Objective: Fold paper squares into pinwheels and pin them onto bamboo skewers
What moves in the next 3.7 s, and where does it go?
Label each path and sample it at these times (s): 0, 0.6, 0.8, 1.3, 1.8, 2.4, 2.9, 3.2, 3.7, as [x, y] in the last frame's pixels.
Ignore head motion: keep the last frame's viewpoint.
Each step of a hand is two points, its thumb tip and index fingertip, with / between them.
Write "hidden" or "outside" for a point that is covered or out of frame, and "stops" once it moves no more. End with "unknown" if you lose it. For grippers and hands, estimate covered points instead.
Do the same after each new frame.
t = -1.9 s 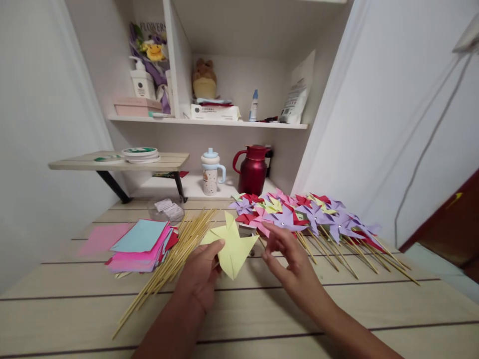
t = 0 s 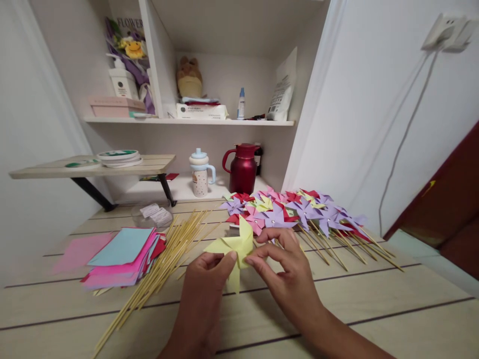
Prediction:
yellow paper pinwheel: [239, 251] [239, 252] [239, 252] [238, 251] [242, 254] [243, 256] [250, 248] [251, 249] [248, 253]
left hand: [240, 249]/[238, 255] [240, 251]/[238, 258] [240, 251]/[238, 259] [239, 252]/[239, 262] [240, 254]/[239, 260] [242, 258]/[241, 266] [250, 257]/[239, 244] [247, 258]/[236, 246] [252, 259]/[248, 260]
right hand: [252, 253]/[254, 263] [251, 252]/[254, 262] [251, 253]/[253, 262] [253, 251]/[252, 250] [247, 257]/[241, 241] [246, 259]/[243, 250] [251, 251]/[247, 244] [251, 252]/[247, 245] [249, 258]/[246, 251]

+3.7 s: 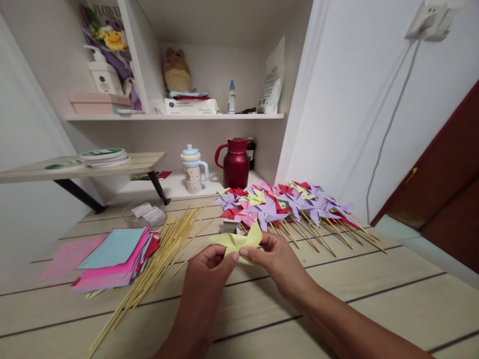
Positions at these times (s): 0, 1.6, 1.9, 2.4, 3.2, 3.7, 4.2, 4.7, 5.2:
yellow paper pinwheel: [239, 246] [202, 229] [197, 227] [203, 230] [205, 234] [206, 237] stops
left hand: [243, 252]/[239, 254] [199, 233]/[195, 231] [195, 234]/[193, 230] [200, 238]/[197, 233] [204, 241]/[202, 237] [206, 241]/[205, 238] stops
right hand: [241, 252]/[238, 245] [261, 221]/[253, 221] [248, 237]/[244, 239] [249, 245]/[243, 246] [248, 251]/[241, 248] [245, 252]/[240, 249] [246, 252]/[244, 255] [247, 253]/[237, 250] [247, 255]/[240, 252]

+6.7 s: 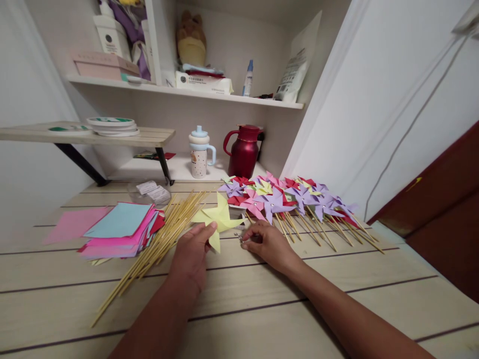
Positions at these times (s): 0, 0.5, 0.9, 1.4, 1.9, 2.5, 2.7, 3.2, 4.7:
yellow paper pinwheel: [219, 220] [219, 220] [220, 221] [220, 220] [220, 221] [221, 222] [224, 222] [229, 224] [243, 227]
small metal thumbtack: hidden hidden hidden hidden [242, 240] [249, 237] [251, 236] [249, 236] [245, 235]
left hand: [221, 223]/[217, 222] [222, 223]/[218, 222] [222, 223]/[218, 222] [223, 224]/[218, 223] [223, 223]/[219, 223] [222, 223]/[217, 226] [223, 226]/[219, 231] [228, 228]/[222, 238] [240, 233]/[237, 236]
right hand: [245, 245]/[244, 243] [250, 243]/[244, 241] [244, 245]/[243, 240] [244, 244]/[241, 244] [247, 243]/[244, 246] [248, 240]/[250, 240] [252, 238]/[254, 236] [249, 235]/[249, 238] [248, 232]/[249, 238]

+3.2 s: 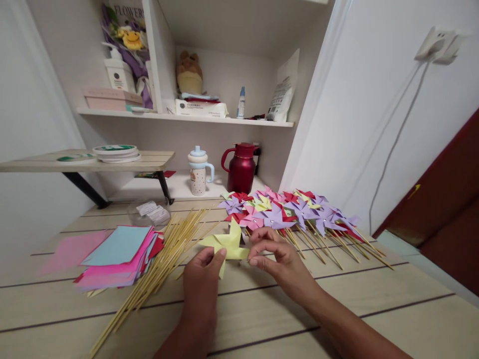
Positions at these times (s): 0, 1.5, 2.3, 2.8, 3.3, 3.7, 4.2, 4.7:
yellow paper pinwheel: [228, 246] [242, 249] [244, 246] [246, 246] [249, 248] [251, 252] [247, 248] [245, 252]
left hand: [228, 250]/[222, 261] [240, 255]/[237, 258] [241, 255]/[239, 260] [244, 255]/[243, 261] [251, 258]/[248, 252] [246, 256]/[250, 253] [238, 252]/[241, 248] [238, 249]/[239, 244]
right hand: [248, 258]/[249, 261] [247, 255]/[249, 262] [250, 257]/[251, 261] [252, 257]/[254, 261] [250, 257]/[252, 260] [249, 256]/[252, 260] [250, 256]/[259, 235] [244, 260]/[243, 238]

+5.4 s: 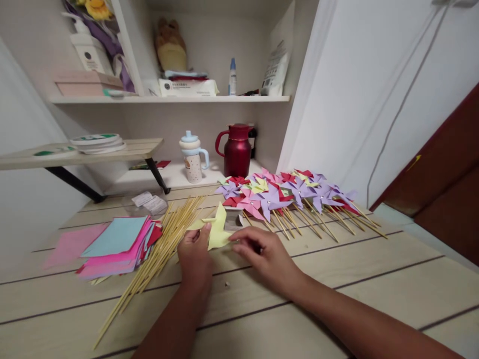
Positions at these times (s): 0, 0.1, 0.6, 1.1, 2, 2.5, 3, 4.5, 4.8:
yellow paper pinwheel: [218, 232] [216, 230] [231, 236] [240, 237] [241, 240] [237, 237] [222, 230] [232, 231] [233, 232]
left hand: [214, 224]/[212, 225] [212, 223]/[210, 224] [229, 228]/[230, 229] [232, 224]/[238, 224] [242, 238]/[239, 243] [234, 232]/[231, 238] [218, 224]/[221, 225] [232, 230]/[234, 235] [234, 232]/[235, 236]
right hand: [236, 248]/[231, 243] [244, 232]/[241, 219] [238, 238]/[235, 221] [242, 232]/[239, 231] [241, 238]/[241, 237] [243, 232]/[243, 236] [247, 236]/[244, 210] [243, 232]/[247, 238] [244, 232]/[248, 238]

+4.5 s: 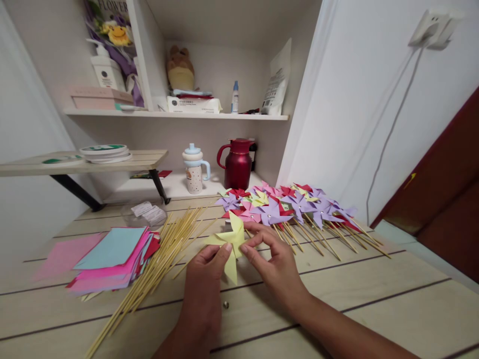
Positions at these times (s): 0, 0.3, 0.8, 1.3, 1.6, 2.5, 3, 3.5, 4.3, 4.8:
yellow paper pinwheel: [234, 245] [234, 246] [234, 246] [234, 246] [236, 246] [244, 246] [242, 246] [220, 238] [211, 230] [211, 232]
small metal thumbtack: [226, 304] [226, 304] [226, 304] [226, 304] [226, 304] [226, 304] [226, 304] [226, 304] [225, 305] [241, 310]
left hand: [234, 244]/[235, 249] [236, 246]/[236, 251] [234, 245]/[234, 254] [232, 243]/[232, 249] [235, 247]/[233, 258] [245, 249]/[241, 249] [241, 248]/[238, 255] [219, 237]/[218, 237] [210, 234]/[208, 234] [212, 236]/[210, 234]
right hand: [244, 246]/[248, 253] [245, 246]/[249, 253] [245, 247]/[249, 254] [250, 239]/[248, 216] [241, 253]/[237, 247] [248, 247]/[244, 247] [244, 248]/[242, 249] [254, 237]/[248, 234] [222, 302]/[223, 307] [243, 307]/[241, 314]

